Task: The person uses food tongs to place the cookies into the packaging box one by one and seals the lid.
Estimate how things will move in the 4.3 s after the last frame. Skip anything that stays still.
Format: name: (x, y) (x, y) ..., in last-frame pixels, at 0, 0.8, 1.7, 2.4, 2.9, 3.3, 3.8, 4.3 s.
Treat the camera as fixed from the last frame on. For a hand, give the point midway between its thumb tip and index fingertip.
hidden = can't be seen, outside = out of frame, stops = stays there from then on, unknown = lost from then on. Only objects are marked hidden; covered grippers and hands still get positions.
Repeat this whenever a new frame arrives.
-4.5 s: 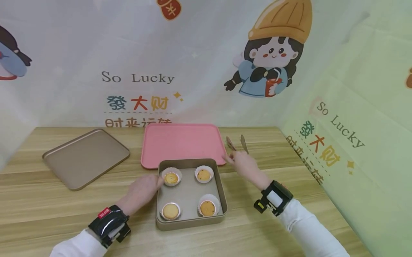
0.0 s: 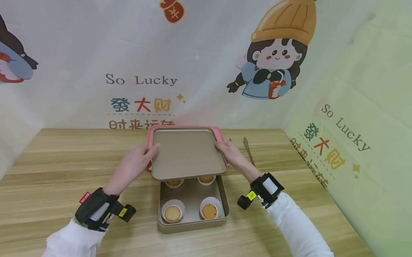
square gold metal lid: (187, 153) (196, 129) (189, 158) (192, 187) (193, 189) (193, 189) (193, 189) hidden
left hand: (153, 154) (159, 129) (164, 147) (164, 170) (165, 173) stops
right hand: (210, 145) (217, 131) (206, 148) (210, 173) stops

